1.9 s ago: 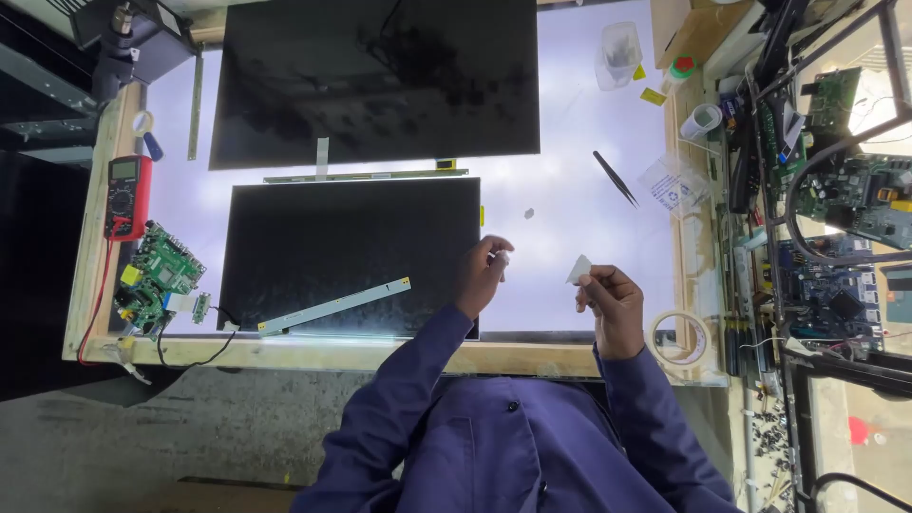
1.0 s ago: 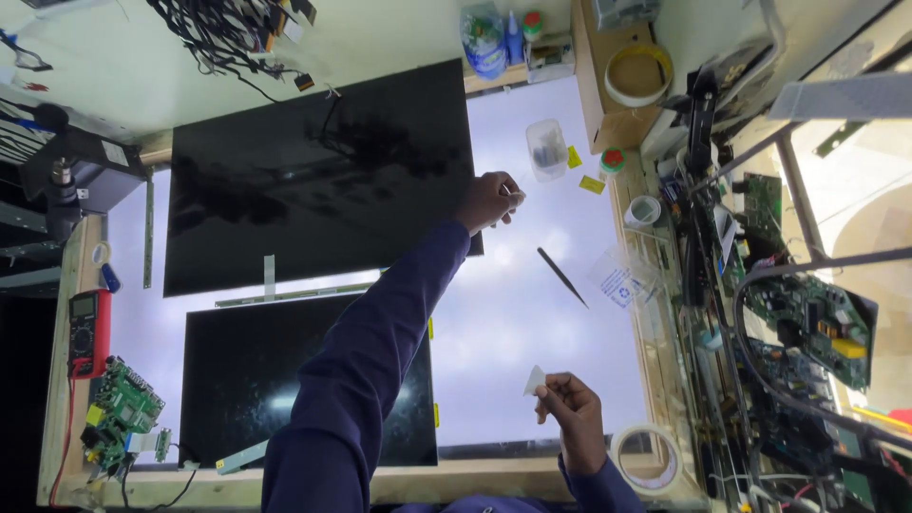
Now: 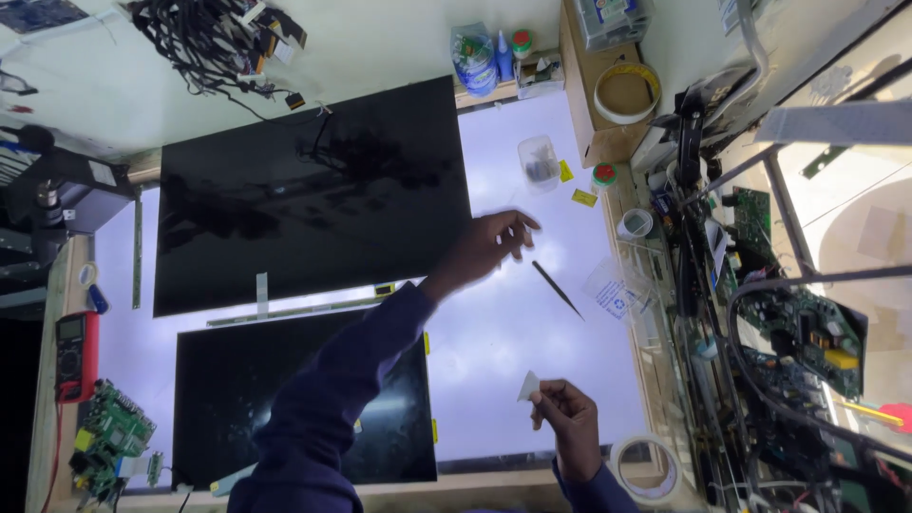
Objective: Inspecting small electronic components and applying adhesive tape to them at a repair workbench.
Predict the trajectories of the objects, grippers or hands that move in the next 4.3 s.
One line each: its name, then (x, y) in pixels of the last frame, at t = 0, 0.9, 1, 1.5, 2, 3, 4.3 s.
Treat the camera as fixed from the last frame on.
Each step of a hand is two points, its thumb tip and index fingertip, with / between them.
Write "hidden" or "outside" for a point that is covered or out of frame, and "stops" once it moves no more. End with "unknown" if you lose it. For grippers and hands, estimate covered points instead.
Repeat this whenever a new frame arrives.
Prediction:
white tissue piece: (529, 386) outside outside outside outside (522, 455) (508, 469)
left hand: (517, 237)/(537, 234) outside outside outside outside (488, 308)/(487, 303) (499, 483)/(504, 473)
right hand: (533, 394)/(537, 391) outside outside outside outside (530, 454)/(525, 450) (508, 460)/(506, 455)

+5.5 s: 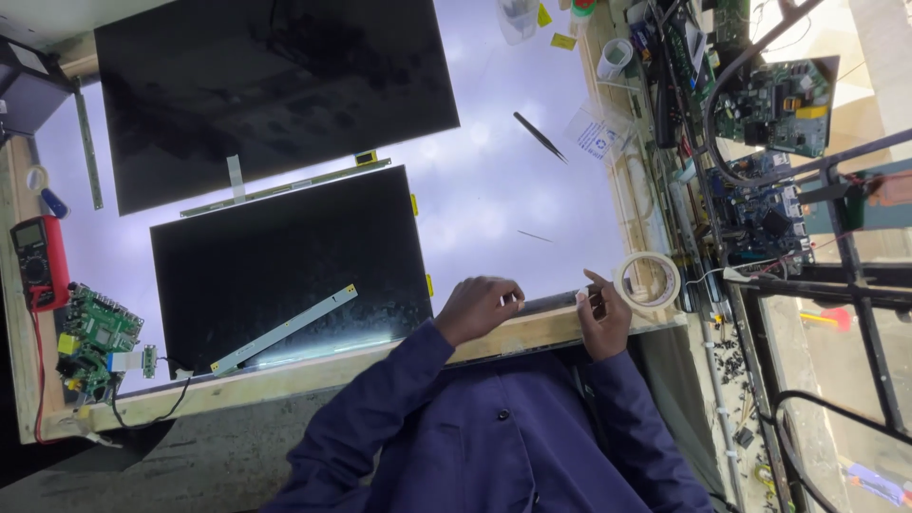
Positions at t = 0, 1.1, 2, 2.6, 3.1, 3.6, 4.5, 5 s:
yellow flexible chip film: (563, 41) (563, 41) (567, 43) (578, 115) (579, 118) (588, 150) (557, 338) (571, 398)
white tissue piece: (583, 296) (592, 277) (591, 281) (582, 281) (583, 285) (580, 293) hidden hidden
left hand: (517, 302)/(518, 298) (568, 49)/(568, 40) (569, 44)/(561, 35) (550, 146)/(550, 145) (571, 133)/(566, 127) (573, 159)/(578, 149) (541, 332)/(551, 283) (542, 374)/(567, 351)
right hand: (584, 294)/(588, 272) (592, 280)/(594, 264) (593, 283)/(593, 267) (585, 284)/(583, 268) (586, 288)/(585, 271) (583, 295)/(579, 279) (580, 317)/(585, 289) (583, 396)/(589, 390)

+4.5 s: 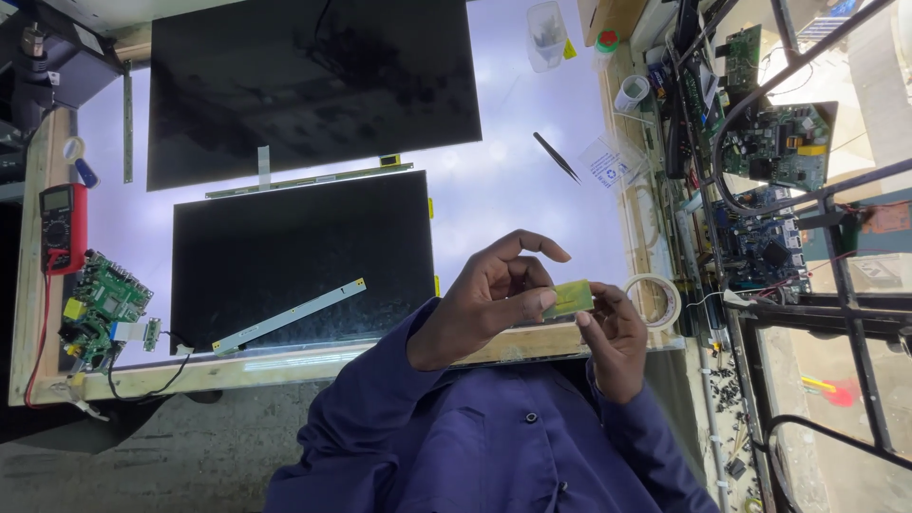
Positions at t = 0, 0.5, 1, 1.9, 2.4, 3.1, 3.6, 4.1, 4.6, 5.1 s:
yellow flexible chip film: (569, 298) (578, 354) (587, 341) (563, 351) (556, 353) (550, 355) (551, 351) (550, 352) (548, 352) (546, 342)
left hand: (552, 297)/(565, 255) (552, 329)/(576, 315) (572, 339)/(570, 332) (553, 348)/(555, 346) (549, 346)/(545, 341) (540, 347)/(537, 345) (547, 349)/(540, 345) (542, 343)/(537, 346) (539, 344)/(534, 347) (541, 340)/(534, 336)
right hand: (583, 312)/(590, 287) (589, 356)/(593, 357) (587, 349)/(588, 344) (564, 350)/(561, 342) (555, 351)/(553, 345) (550, 354)/(552, 347) (551, 348)/(552, 342) (551, 346)/(551, 343) (548, 347)/(551, 343) (559, 339)/(556, 338)

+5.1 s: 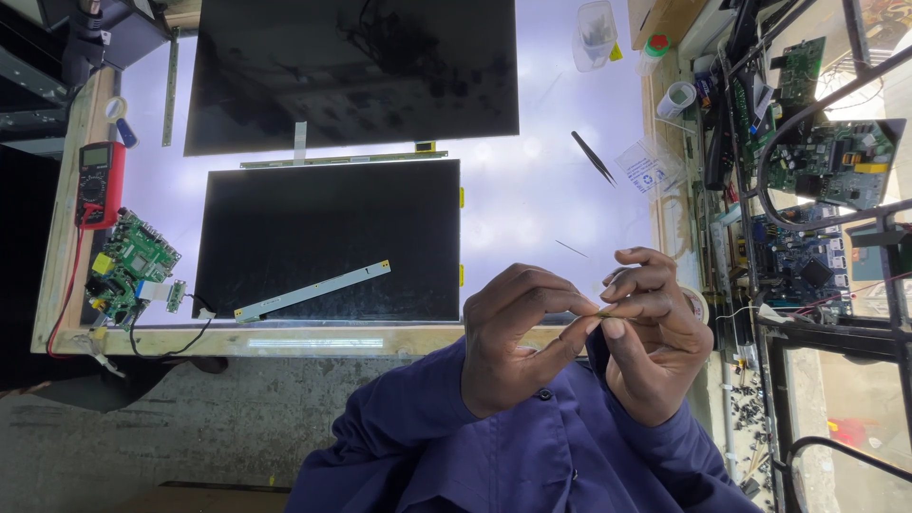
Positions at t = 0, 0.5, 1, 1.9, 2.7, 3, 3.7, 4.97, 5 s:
left hand: (600, 314)/(593, 308) (595, 311)/(592, 308) (592, 311)/(588, 309) (593, 310)/(586, 307) (587, 315)/(588, 309) (588, 310)/(582, 311) stops
right hand: (612, 318)/(607, 317) (607, 318)/(604, 315) (601, 319)/(602, 315) (612, 319)/(606, 316) (594, 316)/(598, 311) stops

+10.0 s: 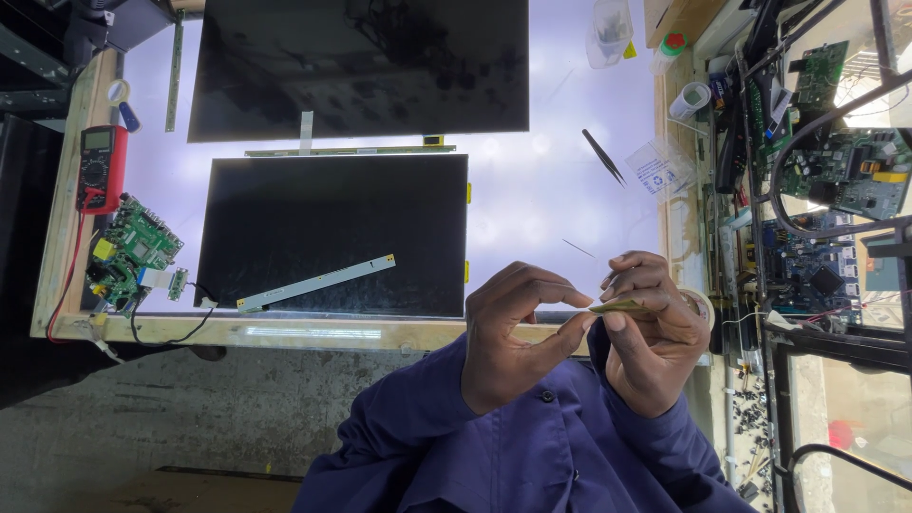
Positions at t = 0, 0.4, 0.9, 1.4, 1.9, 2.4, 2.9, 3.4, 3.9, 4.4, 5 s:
yellow flexible chip film: (617, 306) (615, 307) (613, 307) (609, 304) (605, 303) (602, 302) (599, 302) (599, 303) (597, 304) (598, 301) (597, 295)
left hand: (591, 314)/(591, 302) (590, 311)/(595, 305) (591, 309)/(595, 304) (589, 307)/(592, 301) (584, 304)/(590, 301) (584, 303)/(589, 296) (584, 304)/(586, 301) (584, 303)/(586, 297) (582, 307)/(587, 301) (581, 302)/(587, 298) (587, 295)/(589, 289)
right hand: (605, 311)/(604, 308) (599, 314)/(602, 308) (598, 313)/(605, 309) (591, 311)/(595, 305) (589, 310)/(592, 304) (584, 308)/(589, 302) (581, 309)/(589, 306) (580, 311)/(586, 305) (577, 308)/(583, 303) (577, 307)/(584, 301) (578, 298)/(582, 296)

